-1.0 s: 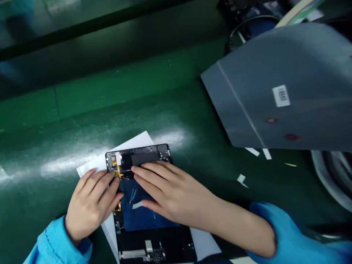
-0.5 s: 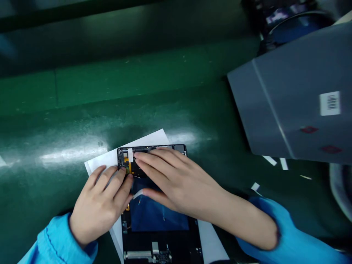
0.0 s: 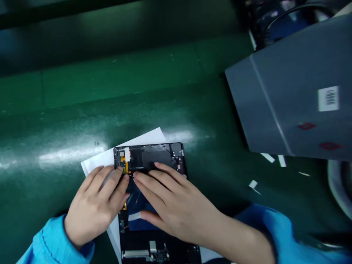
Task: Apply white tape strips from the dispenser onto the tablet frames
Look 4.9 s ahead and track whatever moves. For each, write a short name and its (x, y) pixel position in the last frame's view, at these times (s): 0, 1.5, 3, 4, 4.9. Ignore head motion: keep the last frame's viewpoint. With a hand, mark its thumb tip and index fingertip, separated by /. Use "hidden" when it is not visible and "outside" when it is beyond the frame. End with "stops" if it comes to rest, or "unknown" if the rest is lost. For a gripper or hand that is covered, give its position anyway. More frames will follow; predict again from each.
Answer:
white tape strip: (134, 216) hidden outside (212, 200) (222, 202)
left hand: (126, 192)/(129, 177) (129, 193)/(131, 177) (119, 186)/(125, 164) (178, 170)/(181, 165) (171, 160)/(169, 163)
right hand: (138, 209)/(134, 179) (145, 176)/(131, 172) outside (218, 193)/(203, 185) (233, 192)/(214, 188)

